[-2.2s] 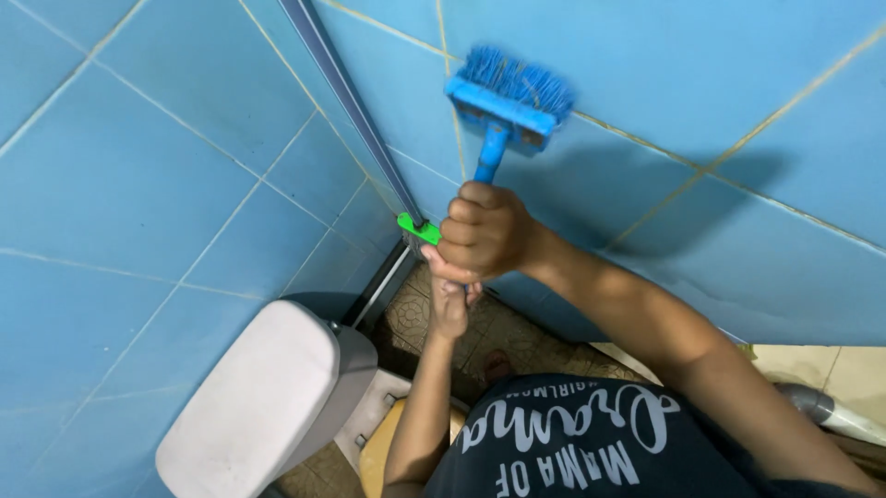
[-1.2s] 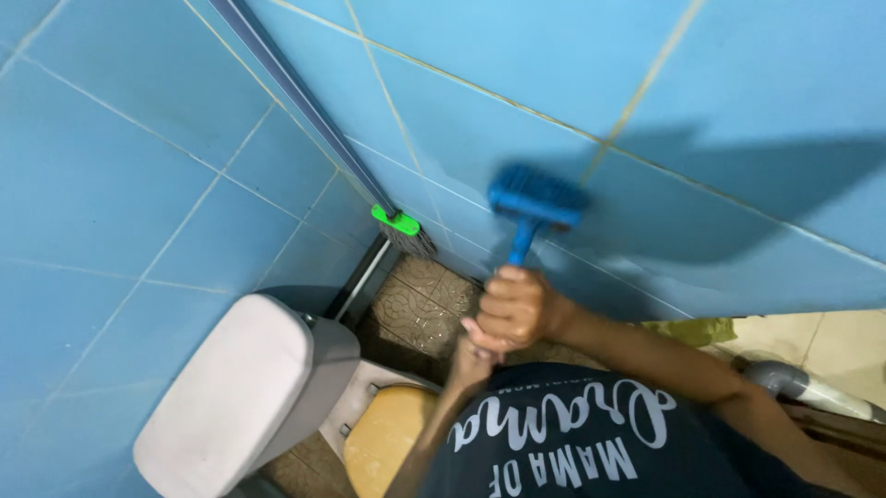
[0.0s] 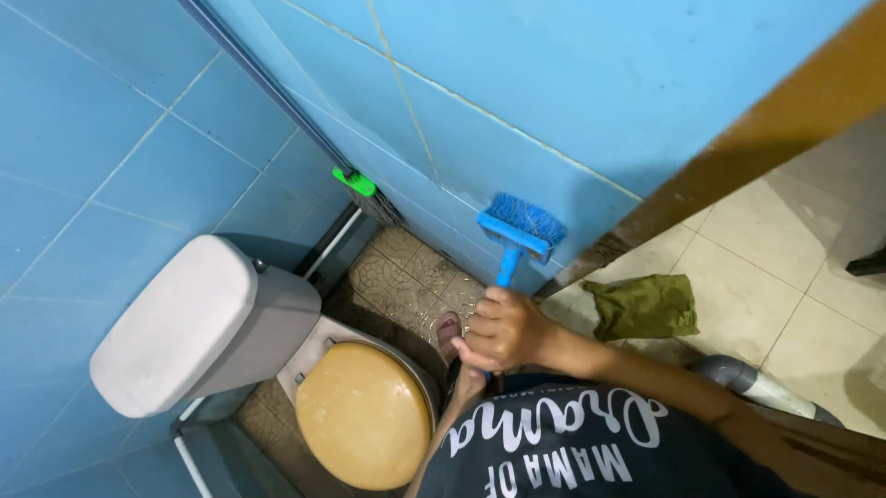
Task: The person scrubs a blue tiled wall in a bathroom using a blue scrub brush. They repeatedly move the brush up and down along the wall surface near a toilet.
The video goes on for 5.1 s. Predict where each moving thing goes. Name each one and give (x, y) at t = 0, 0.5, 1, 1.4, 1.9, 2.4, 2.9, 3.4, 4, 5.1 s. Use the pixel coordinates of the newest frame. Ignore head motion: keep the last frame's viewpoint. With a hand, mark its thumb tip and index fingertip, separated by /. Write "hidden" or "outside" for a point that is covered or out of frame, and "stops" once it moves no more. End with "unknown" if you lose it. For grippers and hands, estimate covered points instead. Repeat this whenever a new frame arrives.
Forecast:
blue long-handled scrub brush: (515, 246) (538, 229) (574, 193) (540, 238) (466, 206) (376, 105) (299, 29) (338, 82) (434, 178) (528, 249)
left hand: (466, 369)/(493, 377) (489, 359)/(502, 363) (463, 338)/(479, 357) (466, 350)/(475, 356) (413, 301)/(422, 319) (328, 230)/(364, 251) (279, 202)/(322, 223) (305, 237)/(337, 263) (389, 292)/(411, 301) (478, 365)/(501, 380)
right hand: (454, 342)/(480, 339) (471, 338)/(494, 335) (458, 336)/(485, 326) (453, 329)/(476, 324) (379, 272)/(406, 278) (288, 204)/(323, 208) (204, 138)/(246, 149) (241, 172)/(279, 185) (338, 252)/(371, 259) (459, 333)/(484, 339)

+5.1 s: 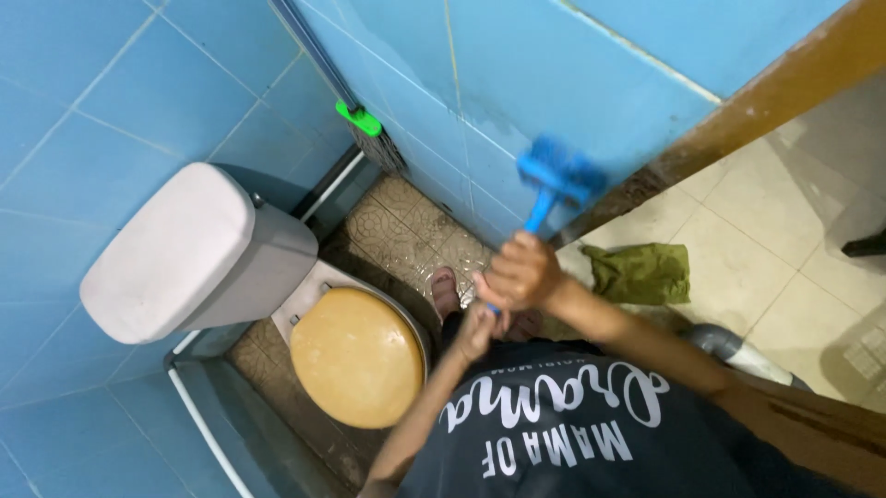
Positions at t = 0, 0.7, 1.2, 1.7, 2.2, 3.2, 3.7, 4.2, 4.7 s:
blue long-handled scrub brush: (551, 191) (571, 198) (496, 71) outside outside (465, 142) (523, 140) (646, 112) (579, 163)
left hand: (487, 309)/(506, 328) (497, 307)/(513, 328) (413, 226)/(439, 248) (329, 150)/(363, 178) (305, 148)/(337, 185) (406, 234)/(415, 235) (458, 256)/(464, 258) (476, 250)/(482, 270) (480, 295)/(490, 307)
right hand: (476, 271)/(500, 279) (482, 277)/(508, 284) (378, 187)/(412, 190) (265, 76)/(309, 95) (211, 44)/(256, 61) (365, 172)/(392, 184) (419, 182)/(445, 198) (471, 241)/(498, 228) (484, 270)/(508, 270)

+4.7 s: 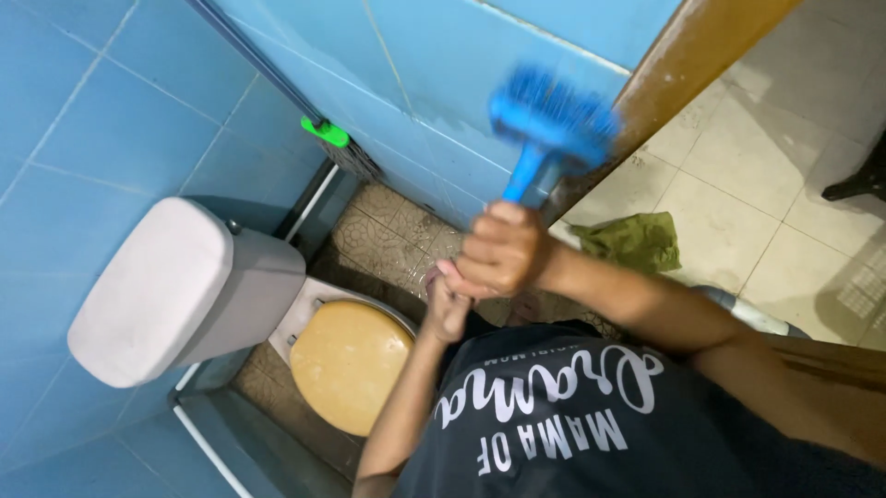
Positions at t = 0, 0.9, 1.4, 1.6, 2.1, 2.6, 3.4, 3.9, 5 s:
blue long-handled scrub brush: (537, 149) (472, 139) (426, 58) (399, 109) (327, 14) outside (401, 51) (478, 35) (535, 171)
left hand: (461, 293)/(474, 303) (431, 248)/(444, 262) (383, 216)/(395, 218) (378, 221)/(393, 213) (316, 176)/(326, 154) (244, 145)/(286, 147) (348, 184)/(361, 204) (374, 193)/(382, 209) (472, 313)/(485, 329)
right hand: (453, 269)/(479, 265) (396, 214)/(423, 218) (289, 159)/(329, 158) (309, 176)/(344, 181) (194, 99)/(238, 108) (145, 67)/(188, 81) (260, 111)/(294, 130) (316, 153)/(356, 158) (458, 281)/(485, 283)

